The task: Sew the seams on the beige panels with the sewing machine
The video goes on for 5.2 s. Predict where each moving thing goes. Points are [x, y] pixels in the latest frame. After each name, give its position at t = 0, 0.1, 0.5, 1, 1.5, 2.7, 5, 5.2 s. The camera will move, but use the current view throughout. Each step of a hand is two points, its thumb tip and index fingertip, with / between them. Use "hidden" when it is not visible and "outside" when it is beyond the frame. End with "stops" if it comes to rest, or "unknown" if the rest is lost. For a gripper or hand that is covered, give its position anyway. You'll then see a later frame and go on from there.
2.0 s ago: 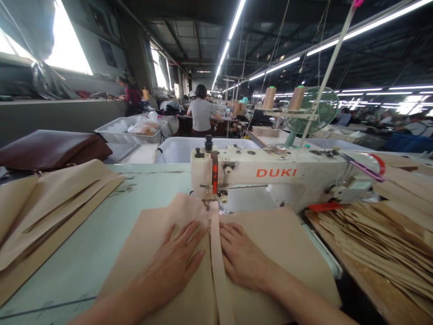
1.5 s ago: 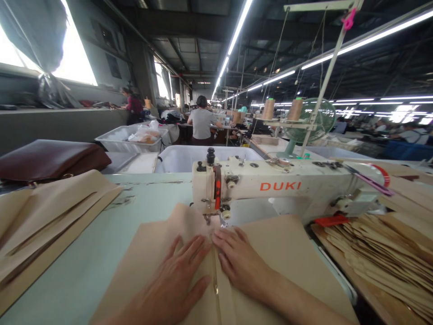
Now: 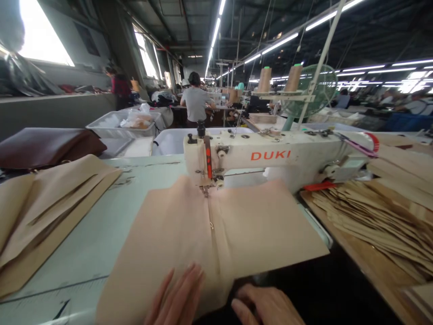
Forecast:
beige fabric panel with zipper: [212, 237] [214, 238] [216, 246] [217, 239] [215, 239] [215, 244] [204, 207] [208, 206]
right hand: [233, 291]/[233, 295] [228, 307]/[226, 302] [245, 285]/[240, 287] [226, 275]/[223, 274] [222, 282]/[216, 283] [233, 279]/[224, 293] [214, 205]/[204, 201] [215, 197]/[214, 198]

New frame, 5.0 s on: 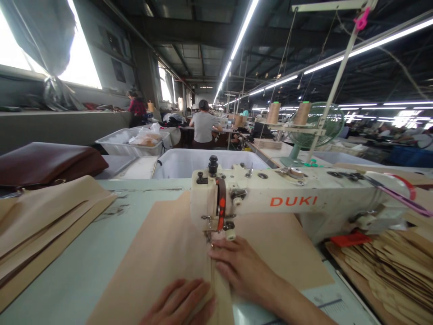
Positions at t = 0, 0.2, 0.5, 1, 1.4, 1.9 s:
beige fabric panel with zipper: [206, 264] [211, 261] [211, 263] [209, 259] [207, 249] [211, 244]
right hand: [220, 262]/[208, 255] [220, 247]/[219, 248] [216, 245]/[219, 251] [222, 247]/[218, 247] [225, 250]/[213, 251] [225, 253]/[213, 254]

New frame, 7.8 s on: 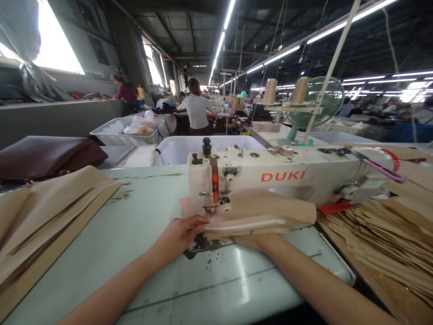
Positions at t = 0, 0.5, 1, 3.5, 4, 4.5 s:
left hand: [203, 223]/[209, 225] [201, 219]/[206, 221] [203, 224]/[208, 226] [210, 254]/[214, 220] stops

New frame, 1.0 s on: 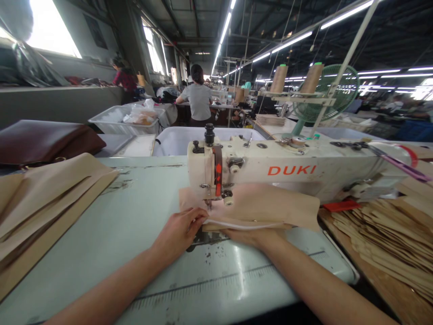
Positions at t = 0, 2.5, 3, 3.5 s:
left hand: [203, 217]/[208, 220] [209, 248]/[215, 214] stops

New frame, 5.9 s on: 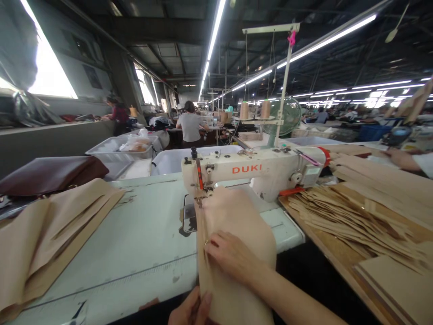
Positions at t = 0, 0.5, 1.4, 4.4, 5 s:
beige fabric panel with zipper: [231, 235] [231, 234] [229, 239] [225, 214] [228, 214]
right hand: [212, 254]/[210, 255] [216, 309]/[209, 265] [216, 274]/[208, 285] [208, 239]/[205, 241] [206, 223]/[203, 217]

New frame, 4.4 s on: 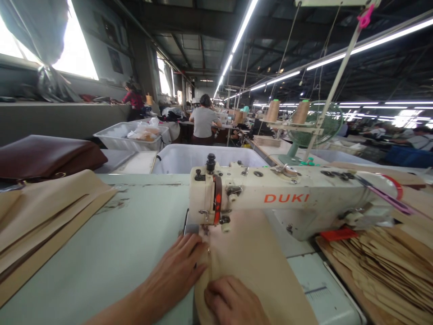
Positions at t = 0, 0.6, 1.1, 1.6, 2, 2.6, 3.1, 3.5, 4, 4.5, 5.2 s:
beige fabric panel with zipper: [242, 257] [248, 261] [244, 247] [244, 259] [246, 259] [241, 235] [243, 228] [242, 226] [241, 227] [241, 233] [230, 272]
left hand: [204, 264]/[210, 250] [202, 321]/[217, 293] [199, 301]/[215, 282] [205, 300]/[220, 282] [201, 311]/[219, 287] [201, 283]/[219, 260] [202, 271]/[217, 247] [203, 267]/[214, 240] [205, 267]/[213, 238] [204, 273]/[213, 242] [200, 273]/[209, 246]
right hand: [214, 300]/[209, 302] [214, 267]/[210, 256] [216, 255]/[205, 247] [212, 235]/[213, 240] [218, 259]/[215, 252] [219, 257]/[210, 243] [219, 248]/[209, 244] [221, 244]/[209, 238] [222, 244]/[210, 235] [219, 227]/[217, 227] [213, 256]/[211, 234]

